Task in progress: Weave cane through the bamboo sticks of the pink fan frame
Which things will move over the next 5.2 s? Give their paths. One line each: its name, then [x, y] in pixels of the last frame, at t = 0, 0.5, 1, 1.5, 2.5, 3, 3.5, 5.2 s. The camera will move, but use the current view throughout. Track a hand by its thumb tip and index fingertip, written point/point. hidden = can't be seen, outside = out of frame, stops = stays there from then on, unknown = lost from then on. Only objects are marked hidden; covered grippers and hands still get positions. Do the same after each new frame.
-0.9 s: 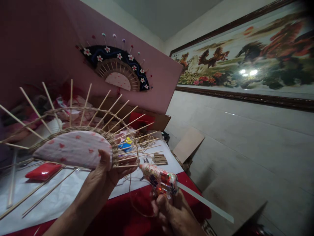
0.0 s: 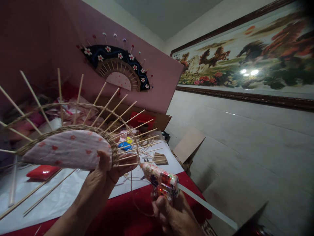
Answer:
floral hot glue gun: [160, 180] [160, 180] [160, 180] [160, 181] hidden [171, 170] [168, 170] [169, 171]
left hand: [104, 149]/[128, 151] [104, 150]/[127, 148] [103, 150]/[126, 149] [103, 151]/[127, 152] [101, 146]/[121, 138] [99, 147]/[119, 136] [100, 147]/[118, 135] [99, 147]/[121, 137]
right hand: [158, 193]/[152, 204] [158, 194]/[151, 207] [157, 196]/[149, 201] [156, 195]/[149, 202] [189, 190]/[164, 184] [174, 175]/[171, 164] [166, 160]/[166, 159] [146, 145]/[145, 141]

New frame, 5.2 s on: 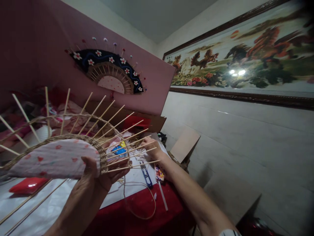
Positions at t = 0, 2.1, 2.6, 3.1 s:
thin bamboo stick: hidden [146, 190] [143, 191] [139, 191]
left hand: [89, 155]/[113, 143] [93, 156]/[119, 153] [94, 156]/[120, 151] [97, 155]/[119, 150]
right hand: [141, 149]/[141, 144] [157, 225]/[149, 203] [149, 218]/[143, 201] [143, 218]/[139, 201]

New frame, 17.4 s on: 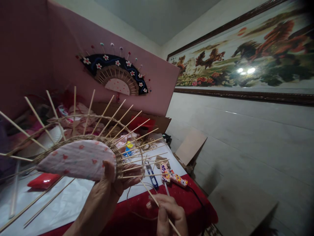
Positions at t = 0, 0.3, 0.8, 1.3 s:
thin bamboo stick: [161, 210] [166, 210] [159, 195] hidden
left hand: [112, 160]/[132, 161] [112, 160]/[128, 153] unknown
right hand: [163, 206]/[158, 207] [167, 206]/[162, 206] [155, 187]/[152, 182] [148, 183]/[145, 183]

